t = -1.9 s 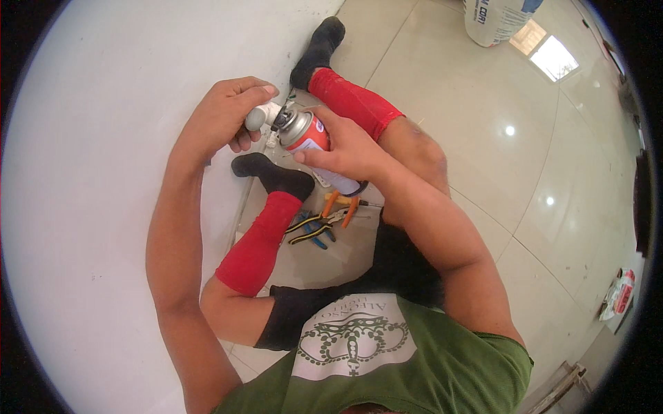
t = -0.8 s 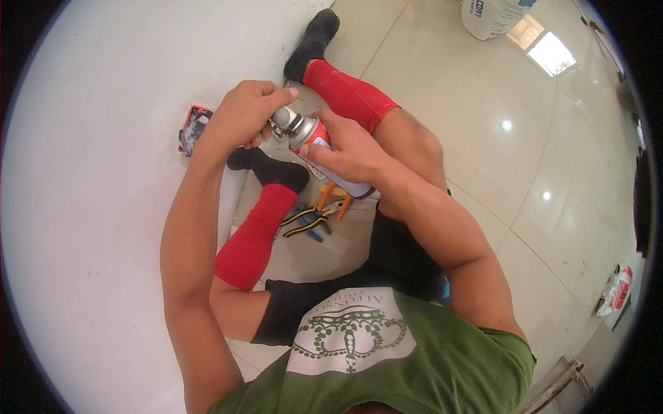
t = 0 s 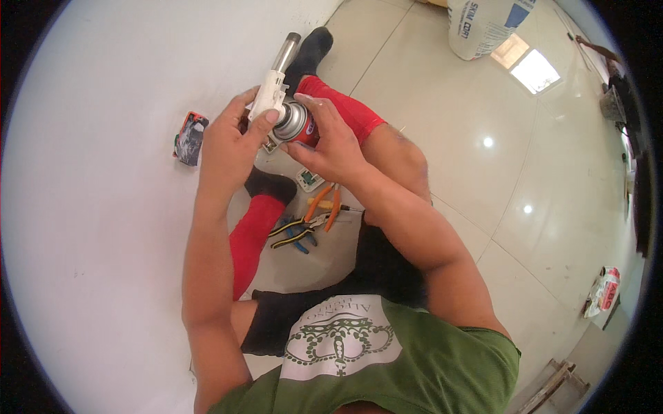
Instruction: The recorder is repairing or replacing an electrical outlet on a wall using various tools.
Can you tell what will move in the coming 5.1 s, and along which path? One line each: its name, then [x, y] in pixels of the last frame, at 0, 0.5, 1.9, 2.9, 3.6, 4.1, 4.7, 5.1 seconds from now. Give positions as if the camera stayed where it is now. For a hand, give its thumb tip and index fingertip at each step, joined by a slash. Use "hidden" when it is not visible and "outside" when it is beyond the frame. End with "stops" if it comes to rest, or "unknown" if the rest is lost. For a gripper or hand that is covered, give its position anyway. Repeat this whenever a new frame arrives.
butane torch with white head and red canister: [282, 114] [281, 129] [337, 99] [340, 93] [235, 158] [228, 161] [232, 167] [228, 160]
left hand: [275, 113]/[263, 93] [268, 130]/[265, 117] [337, 121]/[312, 130] [349, 115]/[329, 127] [251, 174]/[266, 193] [238, 180]/[252, 199] [243, 187]/[251, 195] [238, 178]/[247, 191]
right hand: [286, 149]/[299, 100] [294, 164]/[303, 108] [324, 118]/[342, 84] [322, 113]/[336, 87] [251, 175]/[239, 141] [233, 181]/[231, 145] [233, 187]/[235, 151] [231, 177]/[228, 145]

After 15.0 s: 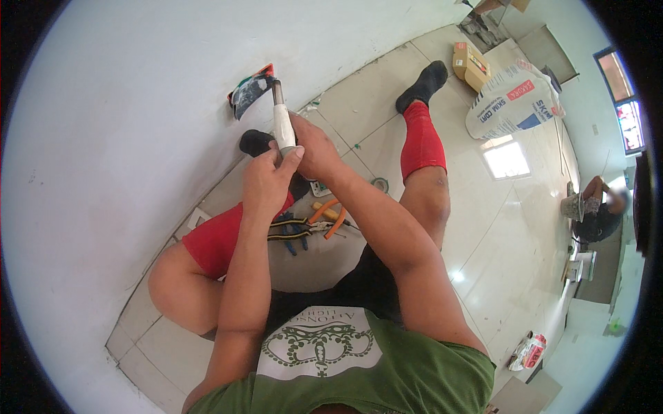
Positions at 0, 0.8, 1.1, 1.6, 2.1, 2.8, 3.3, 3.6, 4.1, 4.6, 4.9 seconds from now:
left hand: [300, 149]/[287, 163] [301, 150]/[287, 172] [300, 151]/[287, 170] [300, 151]/[287, 172] [288, 154]/[277, 172] [253, 150]/[258, 165] unknown

